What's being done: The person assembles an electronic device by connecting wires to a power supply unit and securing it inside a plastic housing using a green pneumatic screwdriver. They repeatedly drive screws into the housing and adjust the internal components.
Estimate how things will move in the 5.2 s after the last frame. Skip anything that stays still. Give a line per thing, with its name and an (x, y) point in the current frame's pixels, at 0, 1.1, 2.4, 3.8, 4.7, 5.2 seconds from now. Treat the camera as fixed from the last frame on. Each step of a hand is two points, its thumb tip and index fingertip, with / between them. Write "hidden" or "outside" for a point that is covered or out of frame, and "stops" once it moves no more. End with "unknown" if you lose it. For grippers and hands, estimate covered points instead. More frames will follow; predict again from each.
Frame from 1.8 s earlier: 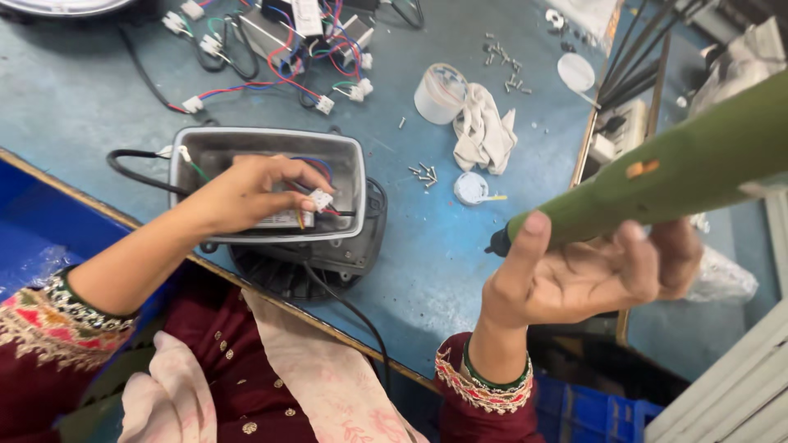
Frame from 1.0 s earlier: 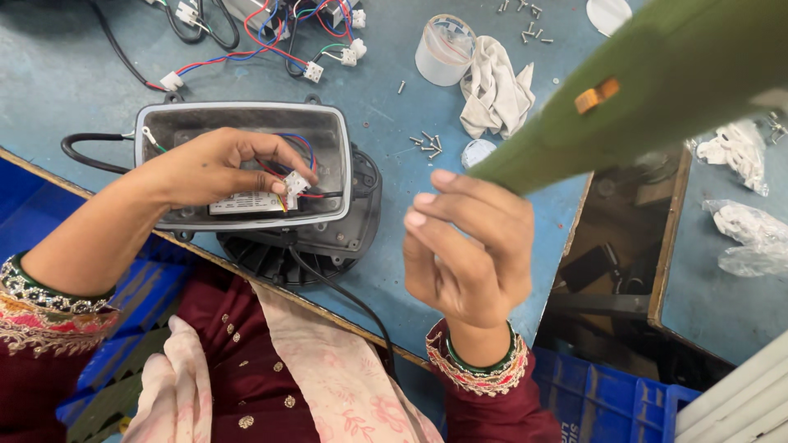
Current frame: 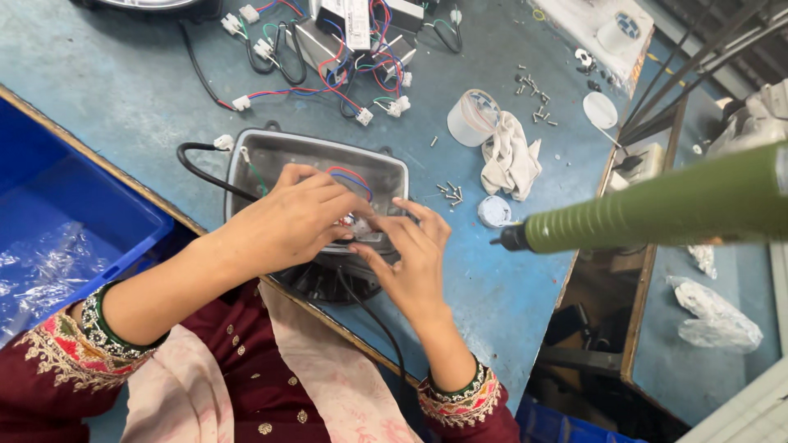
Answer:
grey lamp housing with white power supply: (318, 194) (332, 200) (326, 203) (334, 204) stops
black cable with white connector: (192, 160) (192, 160) (192, 160) (227, 159) (321, 224) (303, 211)
left hand: (347, 235)/(363, 217) (320, 201)/(314, 186) (303, 268)/(308, 259) (250, 142)/(265, 123) (316, 225)/(313, 207) (289, 224)/(310, 194)
right hand: (355, 250)/(372, 224) (363, 225)/(383, 209) (353, 241)/(353, 232) (336, 238)/(345, 235) stops

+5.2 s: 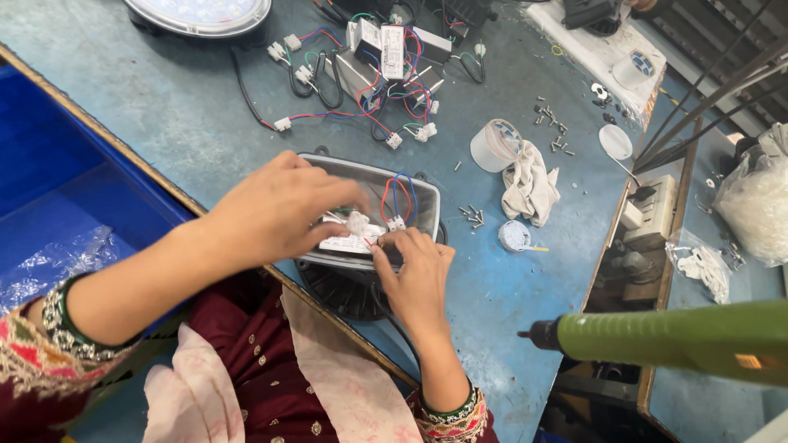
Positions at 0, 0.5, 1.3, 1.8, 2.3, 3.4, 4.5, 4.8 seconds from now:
green pneumatic screwdriver: (665, 338) (665, 338) (665, 338) (665, 338) (665, 338) (665, 338) (610, 235) (571, 202)
black cable with white connector: (356, 223) (348, 229) (350, 241) (353, 237) hidden (347, 226) (355, 234) (357, 231)
left hand: (341, 234)/(362, 207) (334, 225)/(345, 218) (340, 265)/(358, 236) (343, 249)/(359, 228) (341, 234)/(352, 228) (338, 236)/(353, 218) (349, 241)/(357, 223) (348, 240)/(359, 222)
right hand: (373, 250)/(382, 245) (373, 250)/(382, 247) (374, 252)/(381, 247) (375, 251)/(380, 248) (377, 251)/(383, 249) (435, 268)/(447, 260) (779, 283)/(664, 174) (650, 261)/(559, 153)

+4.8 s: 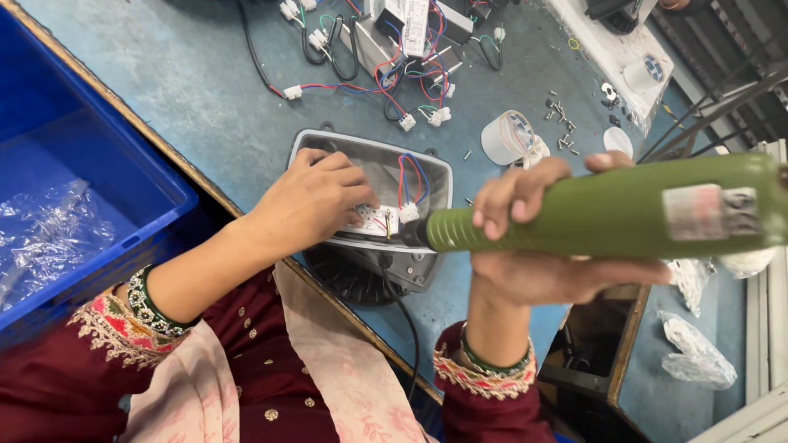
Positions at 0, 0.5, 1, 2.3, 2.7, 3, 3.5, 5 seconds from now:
green pneumatic screwdriver: (603, 214) (556, 193) (562, 193) (559, 198) (547, 181) (577, 187) (553, 195) (639, 248)
right hand: (672, 281)/(598, 163) (625, 254)/(552, 150) (639, 255)/(565, 150) (627, 257)/(567, 149) (606, 234)/(543, 138) (650, 248)/(575, 143) (625, 250)/(553, 152) (726, 311)/(704, 199)

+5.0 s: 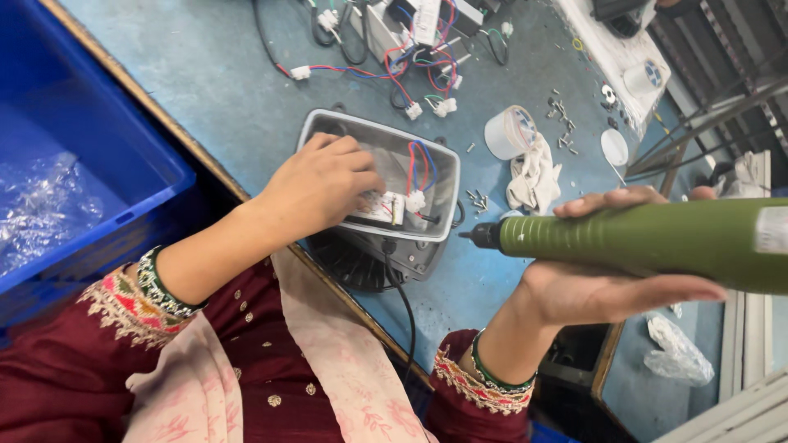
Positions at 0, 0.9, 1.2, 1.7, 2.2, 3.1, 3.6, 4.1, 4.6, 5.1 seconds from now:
green pneumatic screwdriver: (640, 239) (690, 326) (690, 326) (690, 326) (690, 326) (690, 326) (690, 326) (690, 326) (690, 326) (631, 271)
grey lamp housing with white power supply: (377, 176) (372, 175) (371, 177) (365, 181) (361, 183) (361, 183) (360, 184) (358, 184) (364, 181) (358, 175)
black cable with white connector: (372, 201) (366, 192) (364, 198) (362, 198) (358, 207) (350, 201) (350, 204) (354, 204) (355, 201) (350, 197)
left hand: (361, 206)/(374, 190) (359, 201)/(374, 179) (357, 207)/(372, 186) (356, 207)/(373, 188) (345, 213)/(370, 198) (346, 212)/(358, 193) (347, 214)/(359, 197) (346, 212)/(364, 195) (351, 208)/(367, 193) (341, 204)/(364, 185)
right hand: (722, 301)/(704, 194) (381, 211)/(391, 207) (381, 215)/(387, 210) (378, 216)/(381, 209) (370, 222)/(376, 217) (370, 220)/(374, 219) (367, 220)/(372, 219) (367, 222)/(370, 217) (649, 350)/(681, 369) (678, 287)/(677, 251)

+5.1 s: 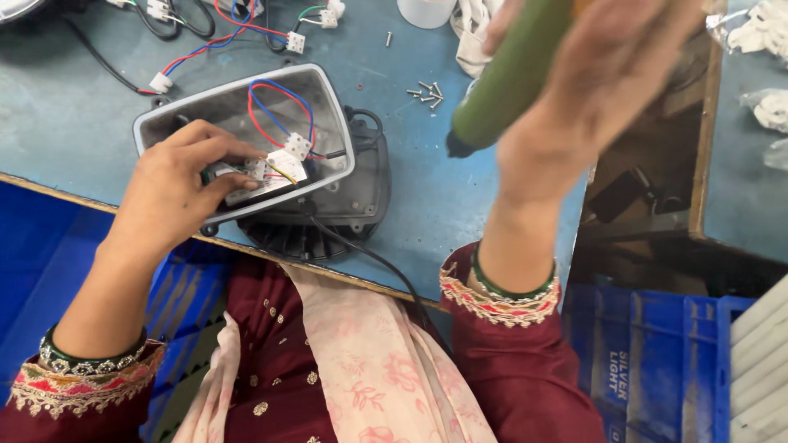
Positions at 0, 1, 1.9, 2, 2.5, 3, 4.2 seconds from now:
green pneumatic screwdriver: (517, 68) outside outside outside (294, 15) outside (645, 57)
grey lamp housing with white power supply: (244, 144) (251, 144) (266, 138) (269, 137) (274, 139) (276, 131) (260, 133)
black cable with white connector: (251, 170) (258, 165) (276, 159) (280, 159) (289, 168) (284, 154) (271, 156)
left hand: (249, 181)/(257, 150) (263, 176)/(265, 148) (276, 175)/(276, 146) (279, 173)/(276, 150) (277, 165)/(285, 157) (285, 164)/(282, 144) (275, 172)/(269, 144)
right hand: (607, 45)/outside (309, 53)/outside (256, 20)/outside (231, 22)/outside (287, 88)/outside (464, 25)/outside (300, 158)/(303, 148)

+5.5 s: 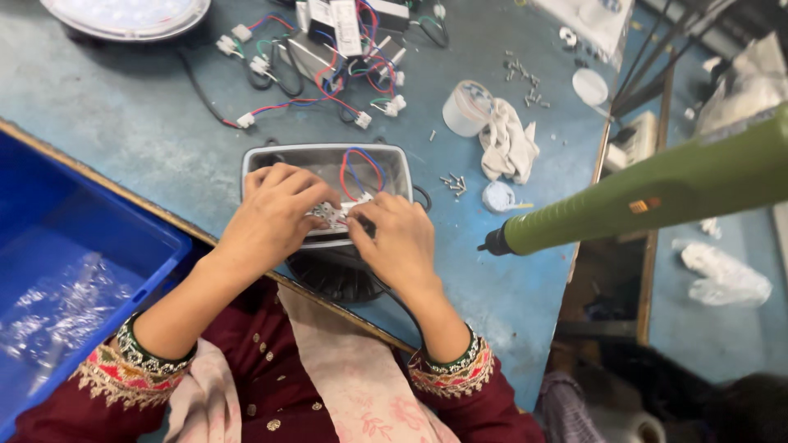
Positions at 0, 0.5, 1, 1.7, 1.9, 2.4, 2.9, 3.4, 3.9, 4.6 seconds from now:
green pneumatic screwdriver: (646, 197) (646, 197) (646, 197) (646, 197) (646, 197) (646, 197) (646, 197) (630, 224) (592, 199) (468, 134)
black cable with white connector: (326, 214) (309, 214) (307, 218) (315, 218) (317, 218) (321, 218) (320, 218) (323, 217) (326, 218) (317, 216)
left hand: (320, 225)/(331, 201) (305, 224)/(317, 204) (301, 226)/(313, 209) (308, 225)/(320, 209) (308, 223)/(322, 207) (313, 224)/(326, 207) (313, 223)/(324, 208) (313, 223)/(327, 207) (317, 227)/(333, 211) (312, 227)/(327, 205)
right hand: (349, 223)/(354, 217) (339, 233)/(343, 228) (332, 228)/(341, 227) (336, 226)/(341, 225) (338, 225)/(342, 222) (342, 215)/(347, 212) (335, 225)/(344, 205) (699, 243)/(710, 165) (635, 236)/(616, 138) (511, 173)/(437, 116)

